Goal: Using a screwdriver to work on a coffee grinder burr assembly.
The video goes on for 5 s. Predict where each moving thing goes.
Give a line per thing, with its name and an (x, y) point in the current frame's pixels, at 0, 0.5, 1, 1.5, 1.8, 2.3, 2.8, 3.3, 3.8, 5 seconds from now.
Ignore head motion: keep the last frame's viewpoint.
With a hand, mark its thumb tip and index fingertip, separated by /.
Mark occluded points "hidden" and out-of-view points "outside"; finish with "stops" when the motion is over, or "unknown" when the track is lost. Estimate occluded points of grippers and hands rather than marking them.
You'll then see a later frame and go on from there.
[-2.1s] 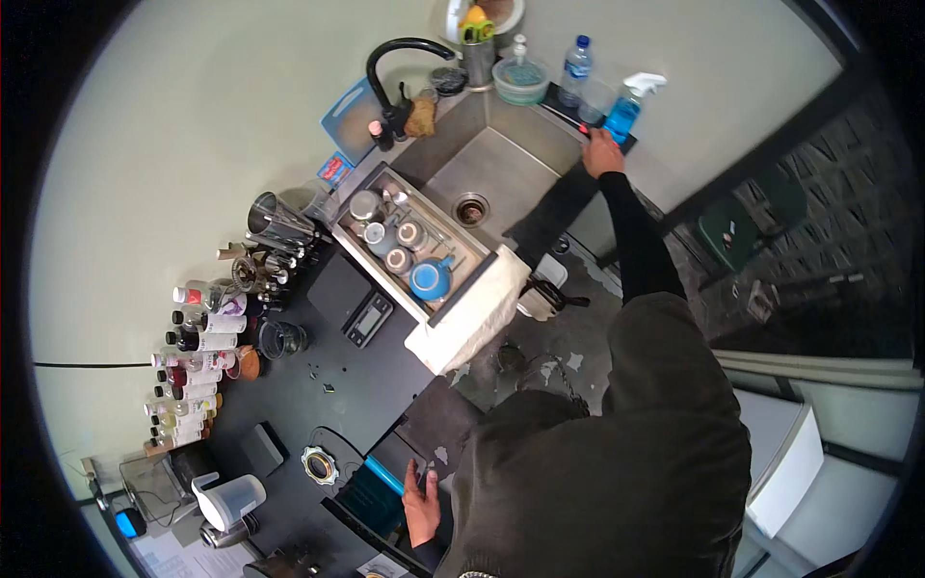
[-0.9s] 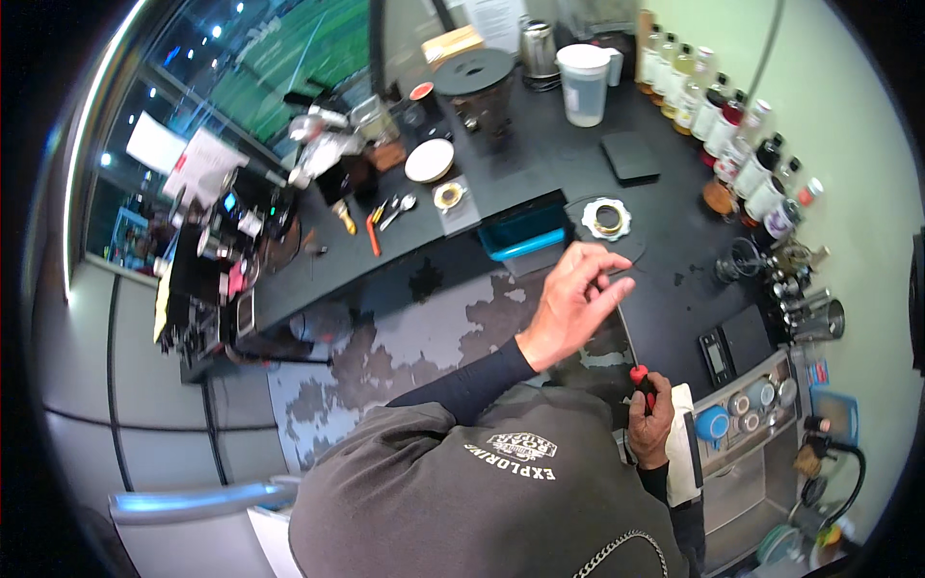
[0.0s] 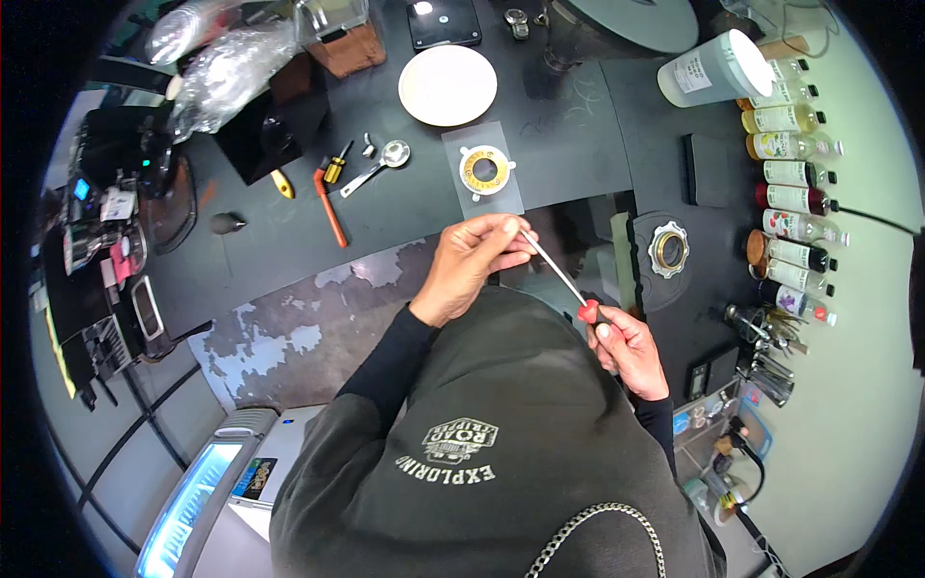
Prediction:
red and black screwdriver: (584, 305) (568, 193) (534, 154) (531, 138) (531, 129) (543, 125) (551, 136) (541, 140) (556, 142) (560, 162)
brass and silver grinder burr assembly: (484, 169) (489, 176) (492, 176) (500, 175) (500, 172) (505, 173) stops
left hand: (509, 221)/(525, 227) (513, 200)/(473, 149) (517, 197)/(485, 151) (523, 189)/(489, 151) (525, 187)/(489, 147) (528, 189)/(493, 148) (529, 190)/(494, 151) (530, 184)/(495, 148) (530, 184)/(495, 147) (534, 191)/(500, 151)
right hand: (596, 331)/(584, 311) (585, 215)/(587, 192) (568, 161)/(559, 138) (546, 147)/(566, 136) (536, 132)/(568, 123) (545, 131)/(572, 123) (552, 124)/(565, 146) (535, 138)/(570, 159) (547, 143)/(598, 157) (560, 157)/(584, 182)

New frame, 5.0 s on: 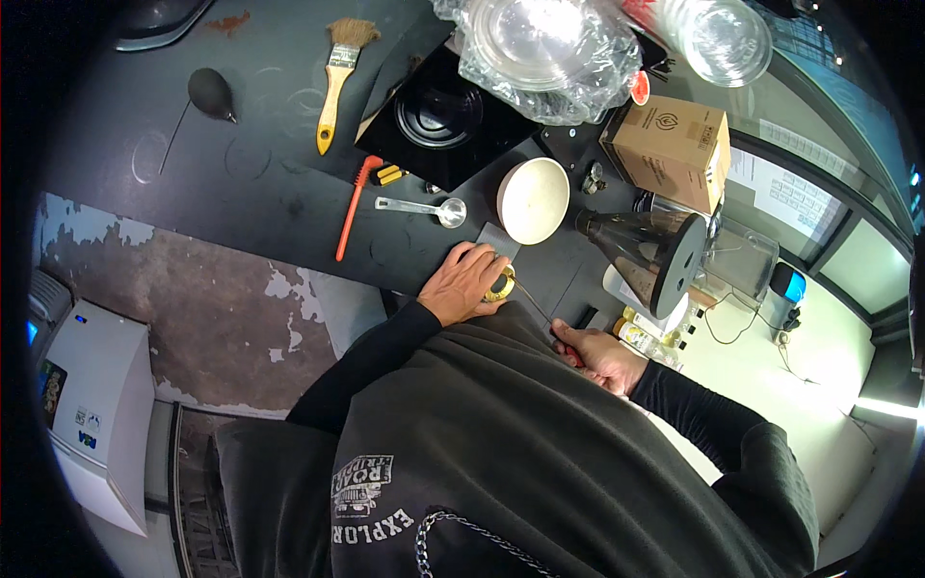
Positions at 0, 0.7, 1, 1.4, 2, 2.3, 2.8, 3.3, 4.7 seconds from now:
red and black screwdriver: (555, 325) (560, 326) (564, 324) (566, 326) (571, 317) (563, 323) (563, 313) (560, 303) (551, 324)
left hand: (499, 304)/(503, 260) (500, 303)/(501, 261) (502, 306)/(502, 264) (502, 306)/(504, 264) (505, 304)/(504, 262) (498, 305)/(505, 262) (480, 295)/(496, 255) (483, 290)/(497, 251) (492, 300)/(497, 256)
right hand: (556, 320)/(564, 352) (550, 322)/(568, 354) (551, 320)/(575, 351) (551, 323)/(576, 347) (554, 320)/(589, 335) (552, 333)/(579, 341) (569, 326)/(578, 327) (562, 317)/(576, 306) (556, 313)/(558, 336)

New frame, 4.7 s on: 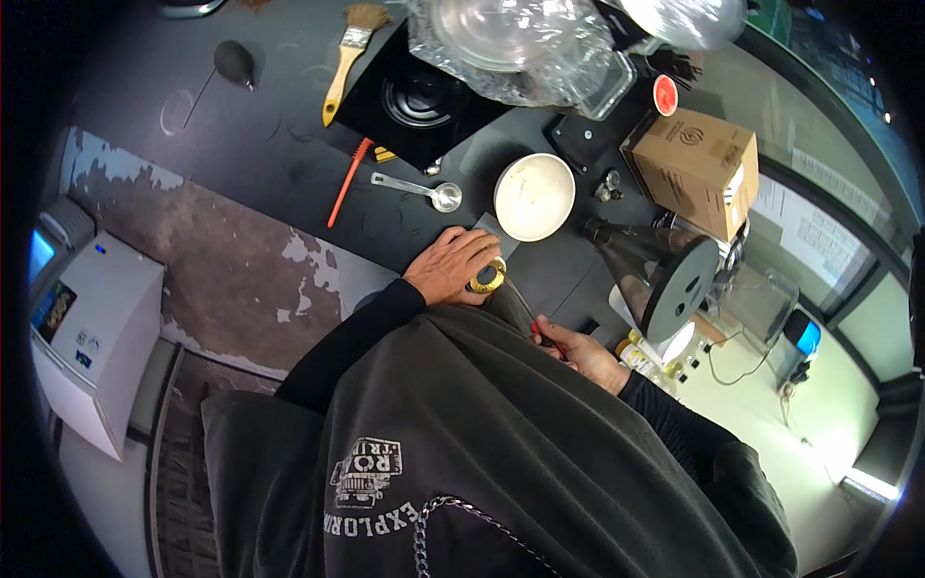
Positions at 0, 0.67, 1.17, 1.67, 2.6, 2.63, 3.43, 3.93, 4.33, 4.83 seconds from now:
red and black screwdriver: (535, 327) (540, 320) (541, 318) (545, 329) (547, 303) (551, 305) (522, 348) (554, 362) (554, 372) (553, 333)
brass and silver grinder burr assembly: (487, 273) (489, 277) (487, 277) (489, 279) (474, 259) (473, 259) (466, 252) stops
left hand: (485, 293)/(495, 249) (487, 300)/(498, 253) (485, 299)/(498, 254) (487, 301)/(497, 256) (470, 284)/(483, 241) (471, 282)/(483, 240) (465, 272)/(482, 230) (462, 274)/(470, 221) (461, 270)/(469, 222) (469, 271)/(471, 229)
right hand: (542, 316)/(539, 340) (538, 311)/(539, 350) (535, 312)/(539, 355) (533, 327)/(547, 358) (541, 317)/(556, 319) (547, 321)/(558, 320) (522, 362)/(521, 352) (550, 379)/(550, 358) (549, 390)/(549, 364) (551, 349)/(549, 331)

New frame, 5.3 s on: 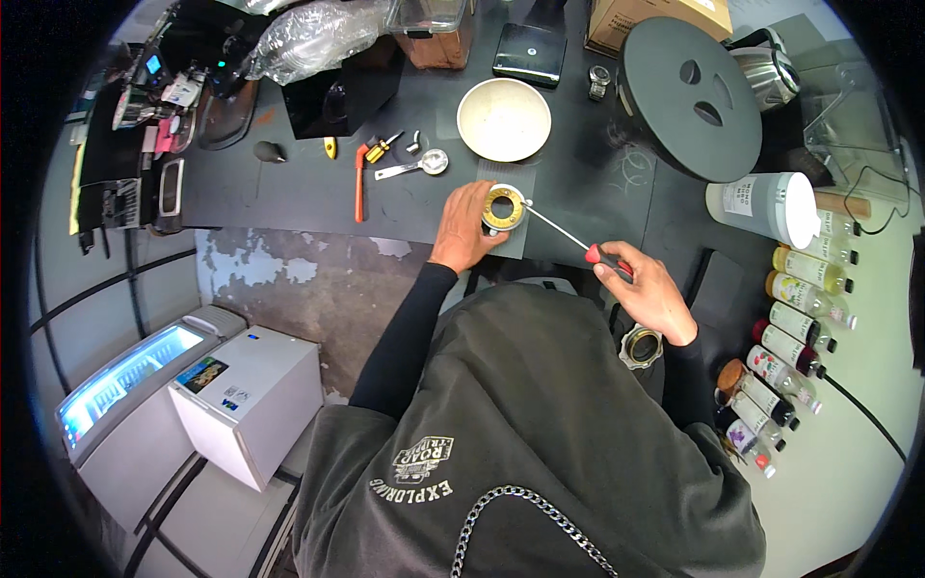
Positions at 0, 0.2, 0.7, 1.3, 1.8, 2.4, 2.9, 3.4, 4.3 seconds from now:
red and black screwdriver: (590, 251) (585, 246) (574, 225) (570, 231) (568, 232) (575, 237) (570, 234) (577, 218) (573, 221)
left hand: (504, 233)/(493, 183) (505, 234)/(495, 184) (524, 240)/(507, 186) (518, 238)/(506, 190) (515, 237)/(501, 188) (516, 231)/(500, 184) (524, 229)/(505, 181) stops
right hand: (600, 268)/(605, 250) (593, 261)/(605, 247) (582, 236)/(601, 230) (573, 240)/(593, 238) (574, 241)/(592, 238) (584, 253)/(597, 240) (577, 250)/(596, 242) (582, 231)/(604, 225) (579, 235)/(599, 230)

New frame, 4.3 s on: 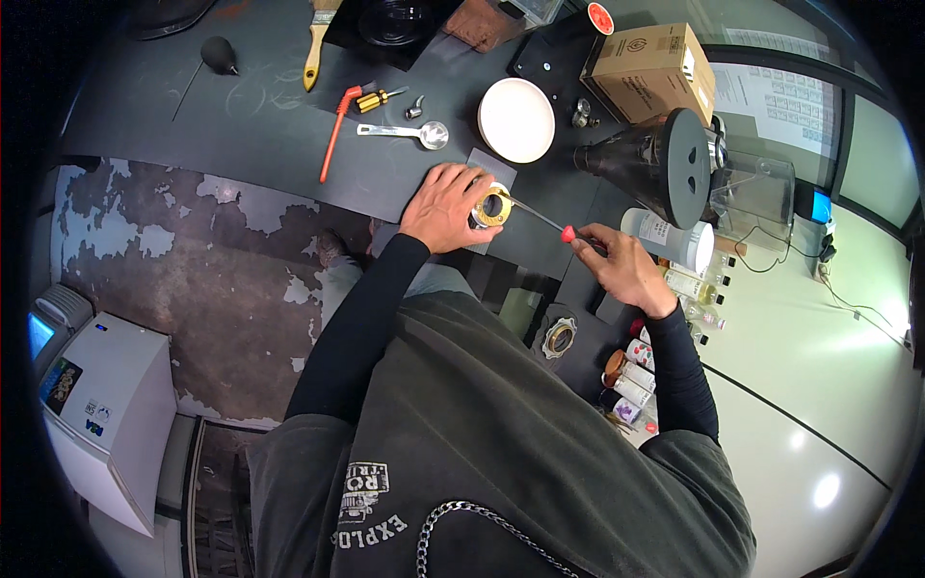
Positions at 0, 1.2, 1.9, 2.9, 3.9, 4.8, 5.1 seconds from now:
red and black screwdriver: (565, 231) (564, 221) (561, 222) (570, 231) (564, 207) (549, 189) (557, 192)
left hand: (493, 227)/(490, 178) (493, 224)/(490, 178) (495, 233)/(491, 185) (496, 249)/(496, 194) (499, 238)/(498, 193) (515, 207)/(534, 175) (524, 191)/(534, 178)
right hand: (578, 245)/(581, 242) (575, 229)/(585, 235) (567, 217)/(579, 244) (566, 226)/(599, 259) (573, 217)/(587, 213) (577, 207)/(596, 173) (582, 191)/(608, 164)

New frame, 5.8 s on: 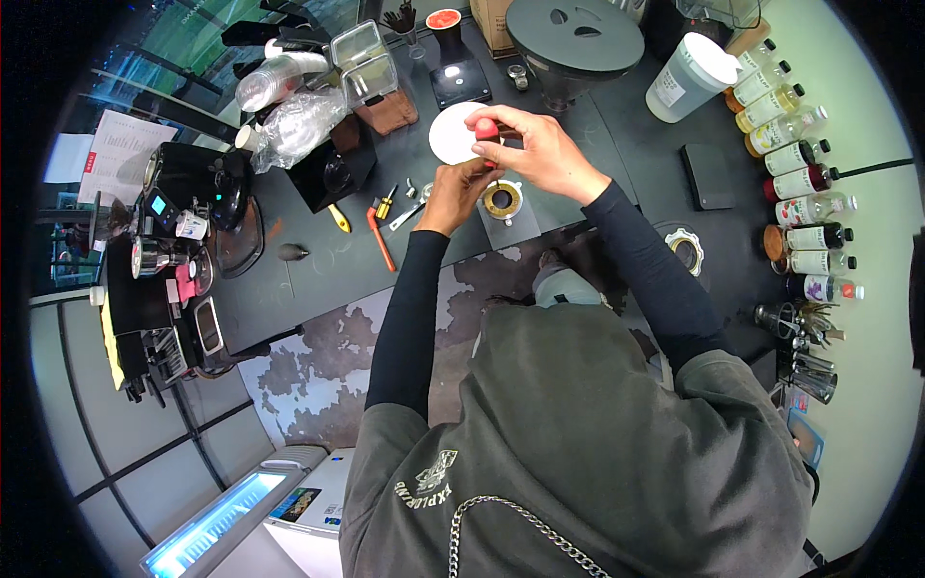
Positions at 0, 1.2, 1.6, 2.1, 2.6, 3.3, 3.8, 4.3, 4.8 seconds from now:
red and black screwdriver: (487, 156) (471, 163) (488, 155) (525, 161) (527, 151) (507, 156) (513, 155) (510, 160) (570, 167)
left hand: (501, 179)/(496, 164) (484, 191)/(471, 182) (495, 181)/(487, 172) (516, 188)/(522, 173) (522, 177)/(520, 167) (510, 181)/(513, 172) (510, 181)/(512, 169) (503, 192)/(500, 186) (501, 196)/(494, 193)
right hand: (478, 147)/(473, 124) (483, 156)/(474, 138) (483, 149)/(478, 121) (511, 144)/(512, 116) (529, 138)/(533, 110) (495, 142)/(504, 119) (501, 143)/(514, 124) (509, 148)/(521, 130) (588, 155)/(599, 147)

